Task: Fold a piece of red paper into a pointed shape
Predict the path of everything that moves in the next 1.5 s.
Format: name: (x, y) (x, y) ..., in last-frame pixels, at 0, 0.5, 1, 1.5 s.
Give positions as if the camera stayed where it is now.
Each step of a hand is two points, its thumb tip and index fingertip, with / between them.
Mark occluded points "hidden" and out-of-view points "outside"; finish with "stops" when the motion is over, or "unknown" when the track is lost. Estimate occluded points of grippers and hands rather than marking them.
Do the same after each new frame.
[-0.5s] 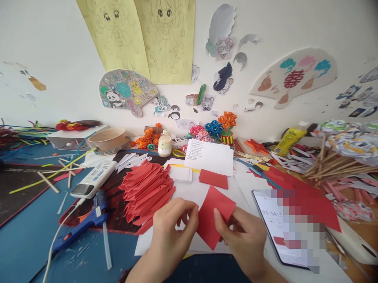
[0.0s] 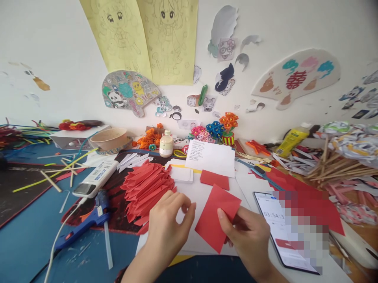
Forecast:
small red paper sheet: (217, 216) (212, 219) (210, 217) (204, 207)
left hand: (192, 203)/(190, 212) (197, 206)/(199, 216) (195, 211)/(199, 216) (195, 195)/(195, 212)
right hand: (219, 210)/(225, 228) (214, 212)/(218, 226) (211, 211)/(216, 223) (214, 205)/(204, 202)

